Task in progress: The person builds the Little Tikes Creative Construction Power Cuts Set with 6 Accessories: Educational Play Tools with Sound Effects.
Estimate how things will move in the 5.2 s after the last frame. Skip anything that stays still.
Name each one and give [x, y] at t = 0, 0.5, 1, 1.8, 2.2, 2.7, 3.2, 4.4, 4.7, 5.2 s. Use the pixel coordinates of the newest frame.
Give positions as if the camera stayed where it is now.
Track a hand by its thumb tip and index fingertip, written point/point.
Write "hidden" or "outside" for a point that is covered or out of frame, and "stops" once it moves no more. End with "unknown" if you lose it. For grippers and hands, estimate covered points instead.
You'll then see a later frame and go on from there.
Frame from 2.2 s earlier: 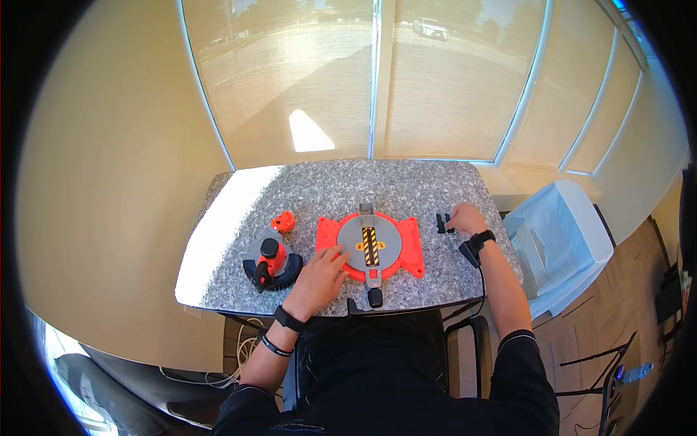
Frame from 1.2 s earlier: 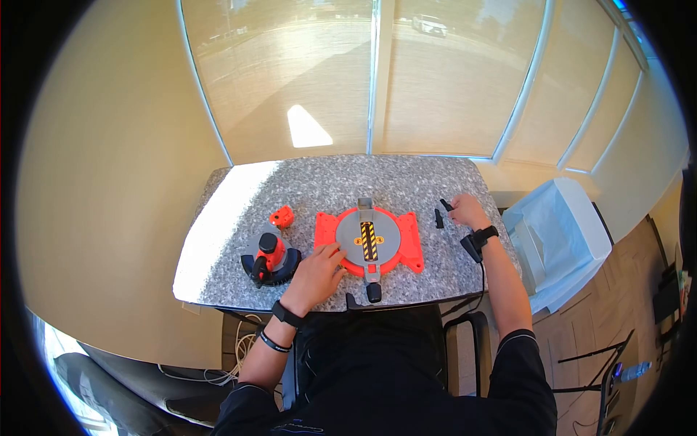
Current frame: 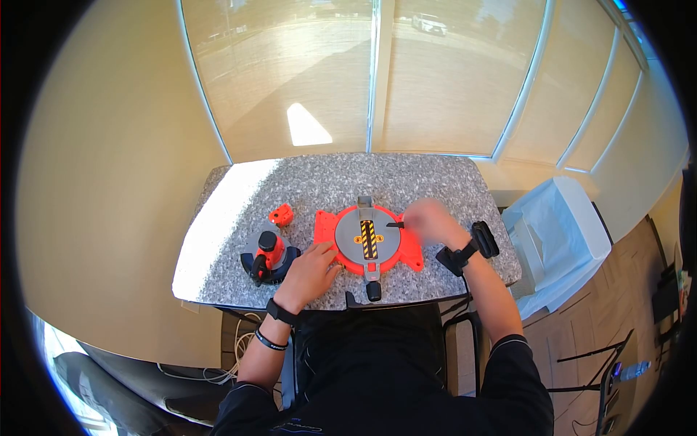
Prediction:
small black plastic fence piece: hidden hidden hidden hidden hidden hidden [438, 216] [430, 210] [418, 231] [384, 259]
left hand: [338, 266]/[334, 252] [339, 266]/[335, 253] [339, 267]/[335, 252] [340, 267]/[335, 252] [340, 267]/[335, 252] [340, 267]/[336, 252] [341, 267]/[337, 251] [342, 256]/[338, 223] [348, 257]/[345, 226] [367, 269]/[369, 251]
right hand: [409, 223]/[405, 218] [407, 224]/[403, 219] [405, 224]/[402, 220] [405, 226]/[402, 221] [406, 227]/[403, 221] [418, 212]/[420, 208] [435, 214]/[442, 206] [427, 213]/[431, 204] [413, 237]/[416, 224] [386, 266]/[383, 253]

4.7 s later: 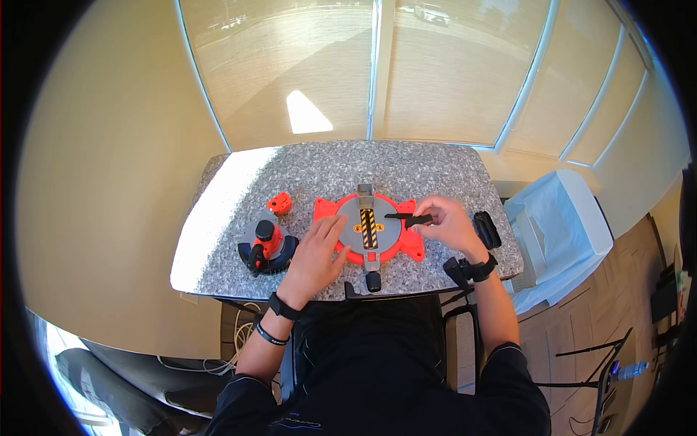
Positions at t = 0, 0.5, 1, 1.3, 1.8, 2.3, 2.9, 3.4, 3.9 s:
small black plastic fence piece: [419, 220] [385, 249] [381, 249] [348, 232] [337, 216] stops
left hand: [347, 247]/[345, 214] [367, 259]/[370, 241] [365, 256]/[365, 246] [341, 236]/[342, 229] [324, 216]/[326, 211] stops
right hand: [415, 227]/[417, 213] [386, 256]/[384, 243] [385, 253]/[381, 241] [396, 248]/[393, 234] [399, 254]/[399, 241] stops

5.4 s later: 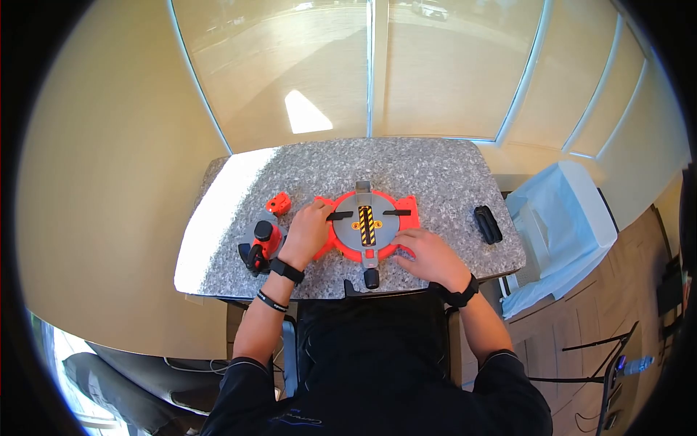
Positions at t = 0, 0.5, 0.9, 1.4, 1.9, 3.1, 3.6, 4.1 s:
left hand: [327, 217]/[332, 208] [319, 211]/[323, 213] [319, 206]/[322, 208] [322, 207]/[326, 208] [324, 206]/[324, 209] [326, 215]/[331, 200] [275, 238]/[252, 213] [269, 250]/[253, 241]

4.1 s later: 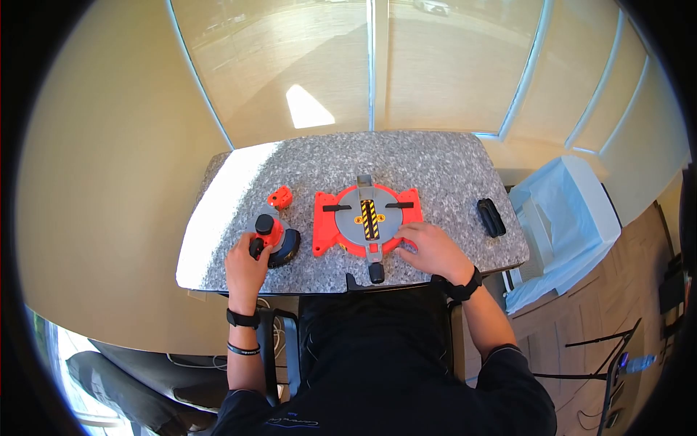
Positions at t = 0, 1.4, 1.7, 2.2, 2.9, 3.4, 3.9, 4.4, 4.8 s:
red and black toy miter saw head: [271, 237] [320, 202] [346, 203] [359, 193] [379, 151] [386, 149] [390, 148] [393, 148] [391, 154]
left hand: [270, 244]/[255, 236] [309, 232]/[309, 202] [338, 248]/[344, 211] [351, 229]/[362, 195] [331, 218]/[311, 169] [334, 236]/[331, 196] stops
right hand: [400, 248]/[398, 235] [398, 219]/[395, 179] [387, 197]/[383, 156] [381, 185]/[375, 159] [372, 168]/[366, 158] [370, 161]/[365, 160] [375, 169]/[372, 160] [374, 169]/[371, 164] [378, 170]/[377, 169]

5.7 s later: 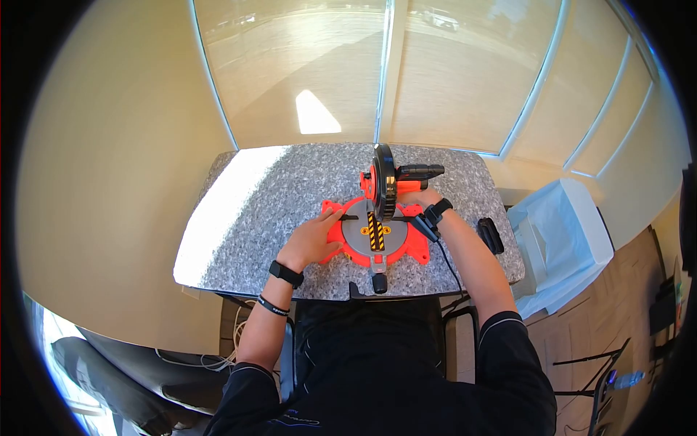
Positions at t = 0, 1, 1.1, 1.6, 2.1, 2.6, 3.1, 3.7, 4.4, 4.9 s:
red and black toy miter saw head: [394, 183] [393, 191] [394, 191] [392, 191] [397, 192] [397, 202] [395, 218] [394, 223] [395, 217] [396, 202]
right hand: [388, 197]/[383, 188] [379, 198]/[372, 179] [379, 198]/[372, 178] [423, 191]/[416, 165] [434, 188]/[427, 174] [434, 210]/[430, 198] [426, 245]/[423, 235] [421, 257]/[419, 249] [425, 248]/[422, 232] [438, 233]/[436, 218]

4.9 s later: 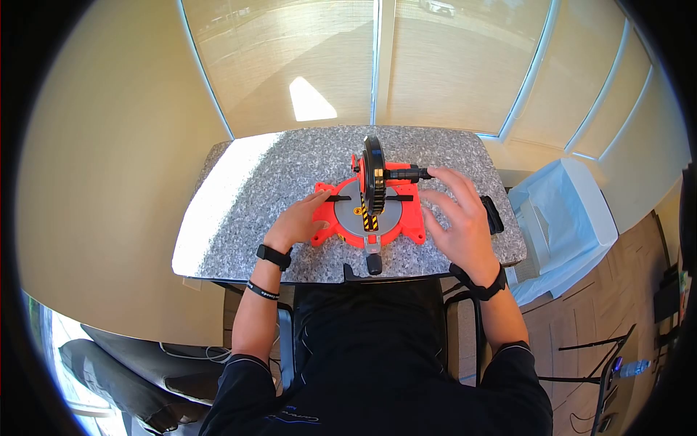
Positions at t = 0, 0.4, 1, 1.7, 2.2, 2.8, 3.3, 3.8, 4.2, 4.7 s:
red and black toy miter saw head: [383, 177] [384, 175] [384, 182] [384, 198] [384, 202] [383, 201] [384, 177] stops
right hand: [429, 208]/[426, 191] [429, 199]/[426, 180] [421, 202]/[420, 183] [414, 229]/[417, 222] [413, 234]/[417, 228] [413, 231]/[417, 225] [424, 217]/[425, 212] [434, 211]/[435, 206] [467, 209]/[473, 199] [487, 226]/[496, 218]

